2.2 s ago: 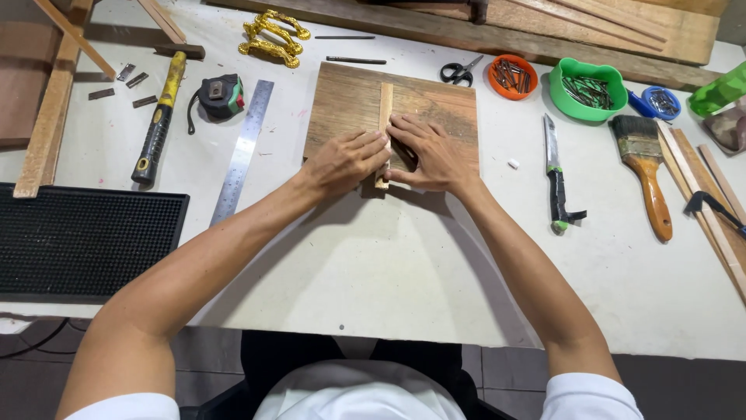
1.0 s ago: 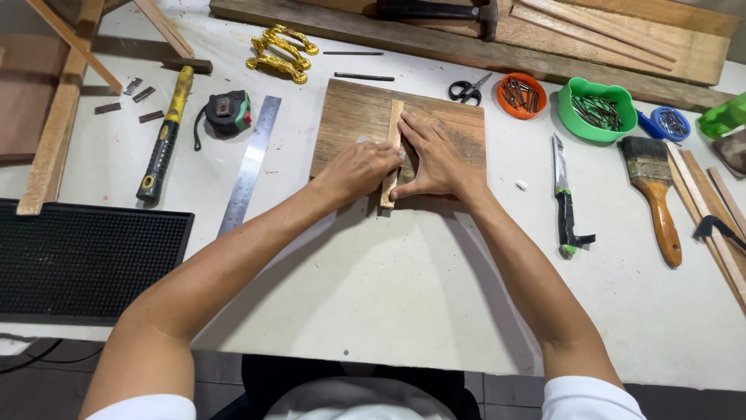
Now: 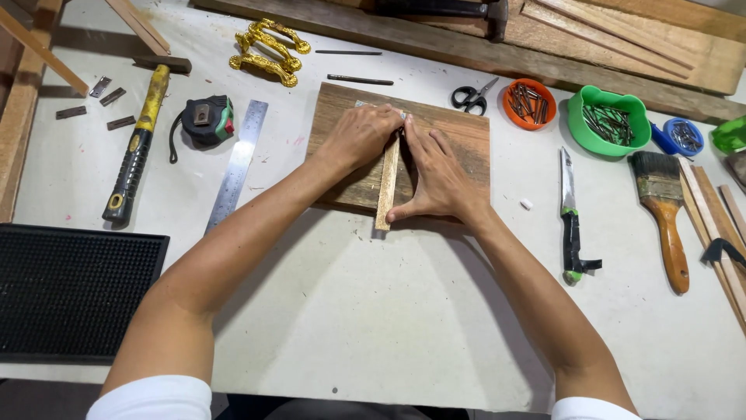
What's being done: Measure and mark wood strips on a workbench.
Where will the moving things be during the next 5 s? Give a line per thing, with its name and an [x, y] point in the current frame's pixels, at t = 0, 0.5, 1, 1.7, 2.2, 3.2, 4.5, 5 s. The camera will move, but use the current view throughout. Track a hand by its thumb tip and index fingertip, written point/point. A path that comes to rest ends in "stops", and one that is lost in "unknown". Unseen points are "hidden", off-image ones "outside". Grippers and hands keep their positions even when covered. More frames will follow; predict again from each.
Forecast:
piece of sandpaper: [380, 110] [367, 176] [379, 126] [366, 135] [375, 162] [366, 150] [366, 166] [389, 110]
left hand: [394, 120]/[392, 124] [392, 210]/[380, 197] [384, 139]/[387, 138] [387, 155]/[383, 157] [378, 179]/[379, 176] [380, 164]/[378, 169] [380, 192]/[382, 185] [385, 114]/[388, 117]
right hand: [394, 231]/[412, 118] [390, 223]/[404, 127] [390, 229]/[407, 128] [393, 228]/[407, 127] [387, 223]/[402, 128] [387, 224]/[402, 131] [386, 225]/[403, 129] [385, 221]/[408, 122]

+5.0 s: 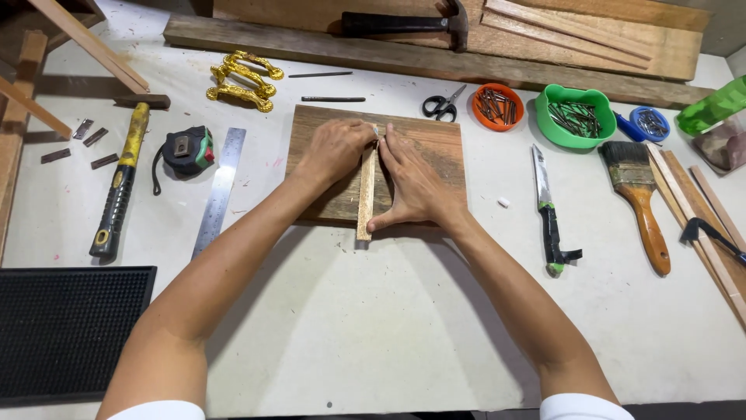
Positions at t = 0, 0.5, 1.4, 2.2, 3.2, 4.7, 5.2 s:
piece of sandpaper: [368, 128] [357, 153] [359, 177] [370, 133] [365, 167] [439, 191] [510, 196]
left hand: [364, 132]/[368, 135] [367, 173]/[370, 166] [376, 194]/[363, 169] [379, 127]/[369, 117] [378, 174]/[366, 162] [447, 175]/[446, 164] [513, 181]/[511, 163]
right hand: [373, 235]/[387, 138] [376, 234]/[382, 141] [376, 235]/[385, 139] [376, 239]/[388, 139] [377, 238]/[386, 140] [454, 212]/[456, 164] [508, 233]/[526, 181]

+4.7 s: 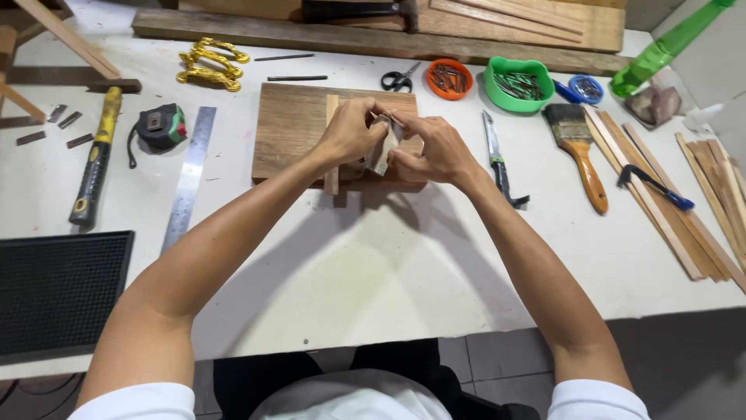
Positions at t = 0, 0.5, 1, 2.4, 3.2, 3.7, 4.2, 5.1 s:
thin wood strip: [332, 142] [332, 142] [332, 142] [317, 147] [237, 153] [260, 147] [278, 142] [280, 139]
piece of sandpaper: [384, 145] [450, 150] [439, 156] [431, 158] stops
left hand: [386, 124]/[385, 116] [449, 132]/[446, 116] [441, 139]/[436, 136] [320, 154]/[306, 152] [223, 145]/[229, 140] [240, 150]/[232, 131] [254, 140]/[256, 138] [255, 143]/[250, 143]
right hand: [394, 155]/[392, 112] [450, 179]/[461, 131] [443, 177]/[450, 150] [336, 158]/[322, 135] [248, 145]/[237, 122] [268, 142]/[269, 124] [293, 145]/[293, 139] [292, 150]/[295, 141]

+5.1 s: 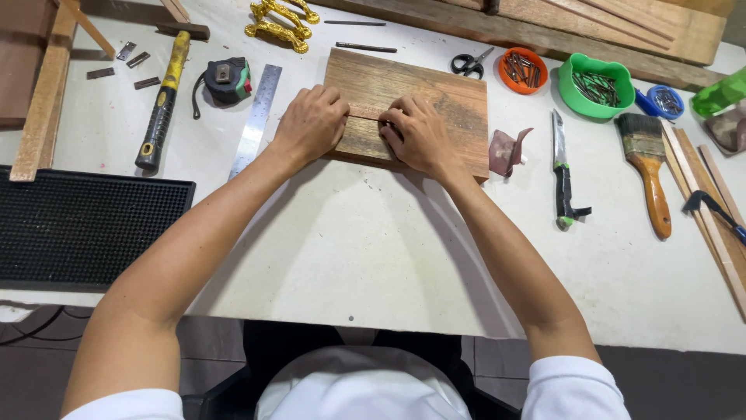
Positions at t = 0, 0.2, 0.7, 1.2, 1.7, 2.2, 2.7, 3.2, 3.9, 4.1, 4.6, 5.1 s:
thin wood strip: [365, 113] [374, 114] [381, 114] [381, 114] [381, 114] [381, 114] [381, 114] [381, 114] [381, 114] [365, 118] stops
knife with black and green handle: [561, 168] [561, 168] [561, 168] [561, 168] [555, 160] [560, 155] [569, 129] [470, 104] [312, 97] [298, 103] [288, 117] [289, 117]
left hand: [343, 115]/[337, 113] [355, 113]/[345, 108] [501, 142]/[501, 125] [581, 168]/[579, 151] [575, 144]/[565, 141] [580, 140]/[568, 140] [603, 114]/[579, 127] [481, 86]/[489, 114] [304, 111]/[318, 106] [281, 112]/[292, 113] [283, 129]/[266, 117] [278, 132]/[274, 121]
right hand: [381, 129]/[385, 119] [392, 135]/[393, 118] [524, 148]/[528, 128] [603, 173]/[612, 153] [581, 158]/[596, 136] [589, 149]/[595, 127] [597, 126]/[610, 104] [486, 103]/[495, 81] [321, 94]/[317, 74] [321, 105]/[315, 92] [309, 111]/[307, 103] [303, 114]/[301, 105]

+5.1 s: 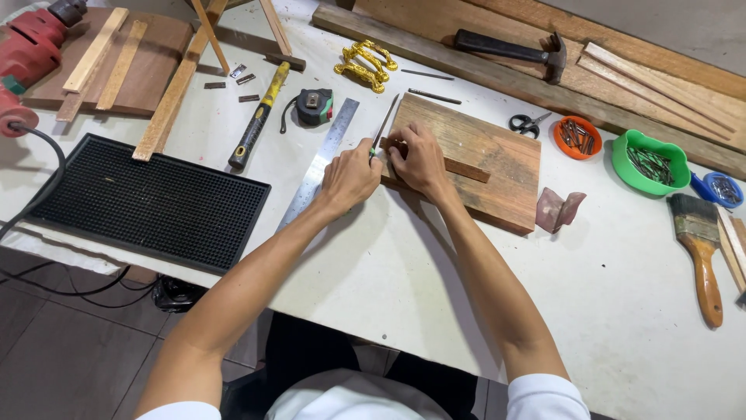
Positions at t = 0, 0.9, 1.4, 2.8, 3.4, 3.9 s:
left hand: [373, 161]/[369, 151] [380, 160]/[380, 134] [378, 161]/[375, 123] [379, 154]/[379, 126] [383, 154]/[382, 140] [384, 156]/[381, 135]

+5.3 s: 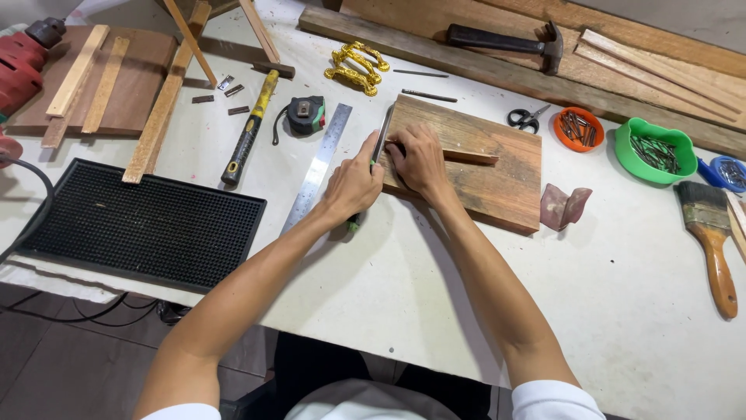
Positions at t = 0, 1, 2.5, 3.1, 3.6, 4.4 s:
left hand: [377, 167]/[372, 126] [373, 170]/[370, 128] [374, 164]/[373, 140] [369, 175]/[371, 146] [373, 167]/[376, 141] [372, 161]/[379, 138]

